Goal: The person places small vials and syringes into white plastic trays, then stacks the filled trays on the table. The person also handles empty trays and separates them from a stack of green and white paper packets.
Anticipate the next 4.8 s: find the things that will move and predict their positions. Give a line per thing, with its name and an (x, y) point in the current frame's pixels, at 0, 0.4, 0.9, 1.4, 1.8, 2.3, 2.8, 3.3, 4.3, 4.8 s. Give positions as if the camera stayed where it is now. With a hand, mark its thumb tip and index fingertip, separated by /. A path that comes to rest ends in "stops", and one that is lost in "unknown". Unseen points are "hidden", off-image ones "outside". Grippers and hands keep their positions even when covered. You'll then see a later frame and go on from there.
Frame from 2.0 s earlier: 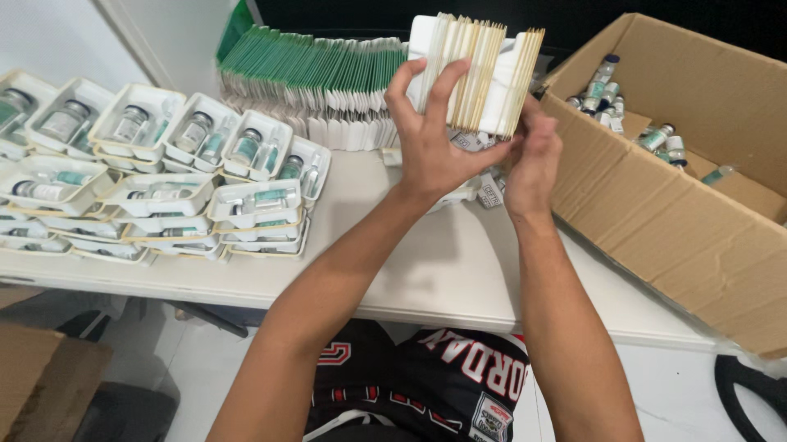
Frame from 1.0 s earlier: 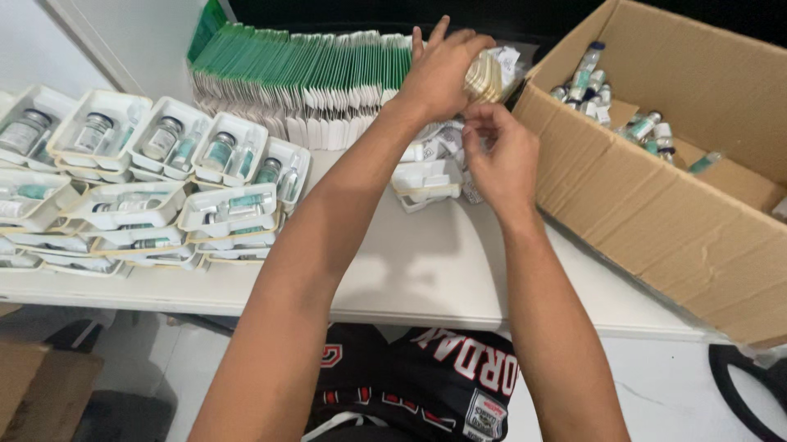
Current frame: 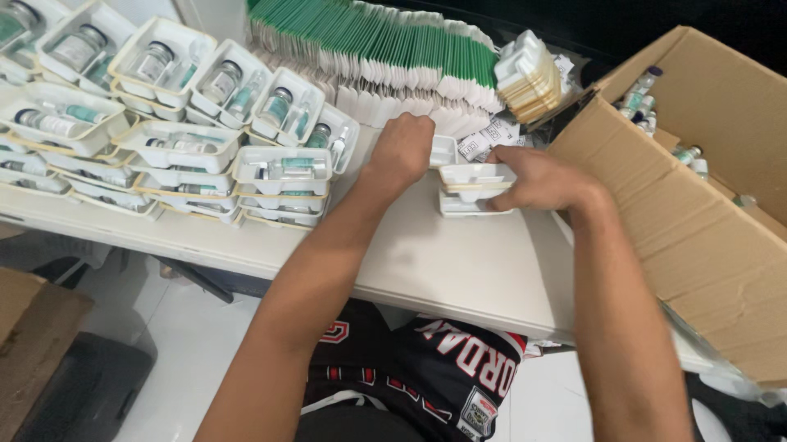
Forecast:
empty white plastic tray: (438, 151) (436, 142) (429, 181) (413, 189) (413, 189) (413, 189) (418, 186) (423, 180) (426, 173) (423, 158)
empty white plastic tray: (475, 204) (478, 143) (475, 134) (480, 122) (480, 145) (482, 153) (459, 190) (459, 190) (448, 194) (452, 167)
empty yellow-rimmed white tray: (477, 188) (500, 138) (502, 134) (516, 121) (539, 111) (530, 116) (509, 136) (485, 160) (470, 176) (495, 144)
empty yellow-rimmed white tray: (477, 177) (508, 131) (510, 127) (526, 115) (552, 110) (542, 113) (516, 128) (490, 152) (471, 167) (499, 137)
left hand: (417, 138)/(421, 137) (407, 140)/(410, 127) (425, 146)/(445, 129) (461, 164)/(457, 119) (469, 141)/(475, 115) (475, 132)/(468, 119) (435, 159)/(421, 153) (421, 165)/(417, 160) (424, 163)/(429, 154) (404, 154)/(409, 137)
right hand: (490, 209)/(489, 172) (496, 164)/(518, 131) (496, 154)/(526, 121) (506, 148)/(532, 116) (515, 141)/(538, 111) (505, 142)/(532, 116) (491, 163)/(517, 133) (482, 186)/(491, 158) (465, 215)/(483, 160) (476, 174)/(507, 136)

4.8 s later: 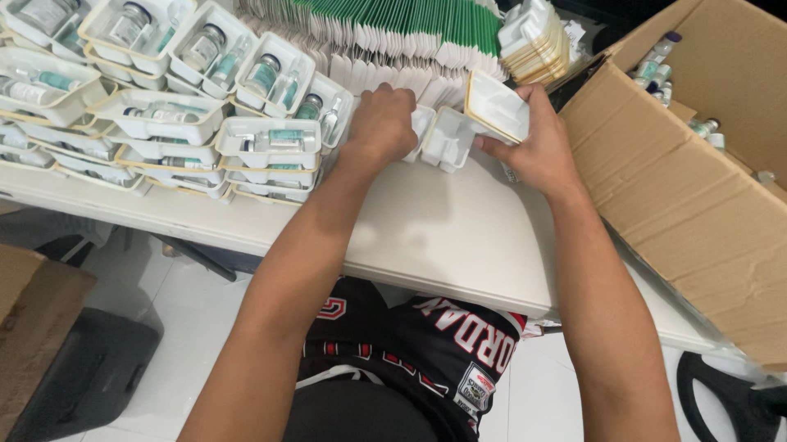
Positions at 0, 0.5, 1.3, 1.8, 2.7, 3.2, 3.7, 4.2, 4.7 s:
empty white plastic tray: (418, 130) (422, 124) (424, 128) (422, 125) (410, 120) (400, 115) stops
empty yellow-rimmed white tray: (493, 114) (490, 114) (474, 131) (477, 128) (509, 84) (468, 93) (479, 110) (468, 121) (464, 122)
empty yellow-rimmed white tray: (498, 106) (495, 106) (478, 123) (481, 120) (519, 81) (485, 90) (493, 106) (489, 122) (491, 124)
left hand: (399, 126)/(405, 108) (418, 124)/(408, 103) (424, 134)/(419, 115) (418, 131)/(413, 101) (471, 90)/(457, 52) (490, 111)/(487, 73) (488, 112)/(493, 74) (484, 110)/(499, 92) (481, 104)/(498, 92)
right hand: (473, 147)/(507, 106) (468, 149)/(505, 103) (462, 161)/(488, 117) (462, 162)/(490, 115) (483, 119)/(526, 89) (471, 143)/(486, 96) (476, 140)/(504, 103) (496, 119)/(502, 118) (499, 127)/(505, 116)

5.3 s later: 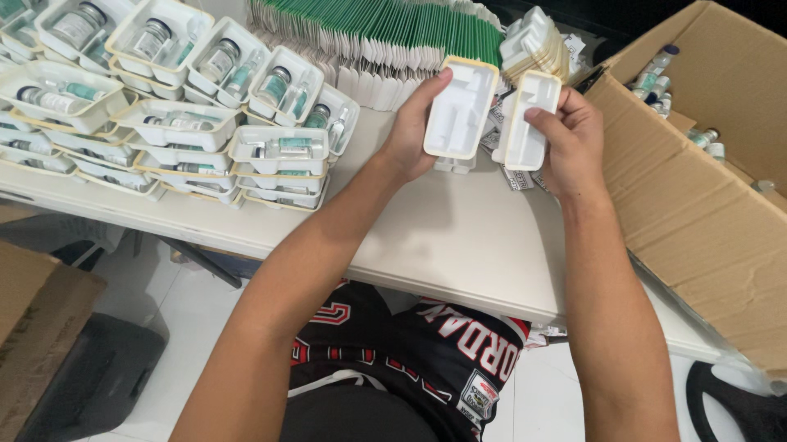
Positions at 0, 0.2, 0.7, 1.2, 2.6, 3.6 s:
empty yellow-rimmed white tray: (460, 109) (462, 111) (470, 115) (467, 122) (403, 194) (408, 180)
empty yellow-rimmed white tray: (530, 120) (522, 124) (521, 121) (518, 129) (462, 202) (462, 203)
left hand: (446, 74)/(483, 82) (446, 73)/(481, 80) (457, 80)/(485, 83) (490, 123)/(487, 92) (425, 217)/(408, 175) (420, 216)/(410, 199)
right hand: (531, 112)/(536, 106) (522, 115)/(527, 106) (522, 113)/(531, 111) (519, 116)/(533, 121) (496, 150)/(515, 156) (479, 184)/(493, 181)

